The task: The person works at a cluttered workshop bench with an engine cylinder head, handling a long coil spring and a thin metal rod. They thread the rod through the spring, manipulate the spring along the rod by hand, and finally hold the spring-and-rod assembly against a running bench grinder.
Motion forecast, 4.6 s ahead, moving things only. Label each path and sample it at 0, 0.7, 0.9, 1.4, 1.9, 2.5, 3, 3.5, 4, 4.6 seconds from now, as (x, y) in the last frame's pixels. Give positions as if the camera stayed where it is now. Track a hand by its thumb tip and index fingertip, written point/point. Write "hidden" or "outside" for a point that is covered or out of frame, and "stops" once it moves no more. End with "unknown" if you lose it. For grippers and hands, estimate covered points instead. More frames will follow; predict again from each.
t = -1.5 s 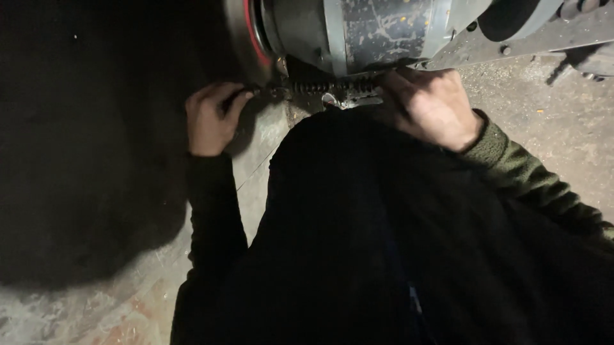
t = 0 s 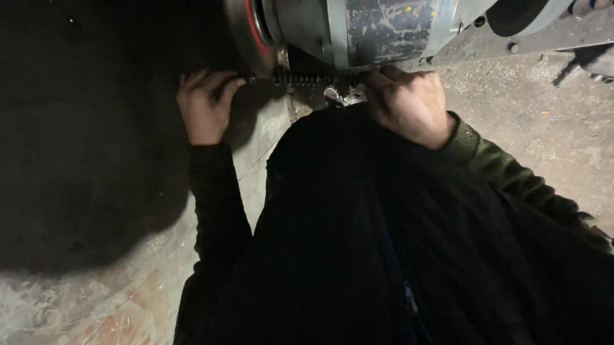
coil spring on a thin metal rod: (307, 80) (288, 84) (291, 83) (307, 84) (294, 84) (294, 84) (302, 81) (299, 80) (299, 83) (302, 84)
left hand: (239, 81)/(230, 74) (238, 84)/(228, 77) (243, 84)/(235, 77) (253, 86)/(243, 79) (240, 89)/(233, 82) (245, 84)/(238, 76) (249, 83)/(241, 76) (251, 80)/(243, 73) (248, 80)/(235, 71) (249, 77)/(232, 74)
right hand: (366, 93)/(368, 81) (343, 87)/(364, 76) (348, 90)/(372, 86) (359, 83)/(375, 73) (351, 92)/(378, 93) (344, 88)/(366, 80) (349, 87)/(374, 86) (354, 85)/(375, 86) (353, 86)/(371, 93) (357, 90)/(377, 95)

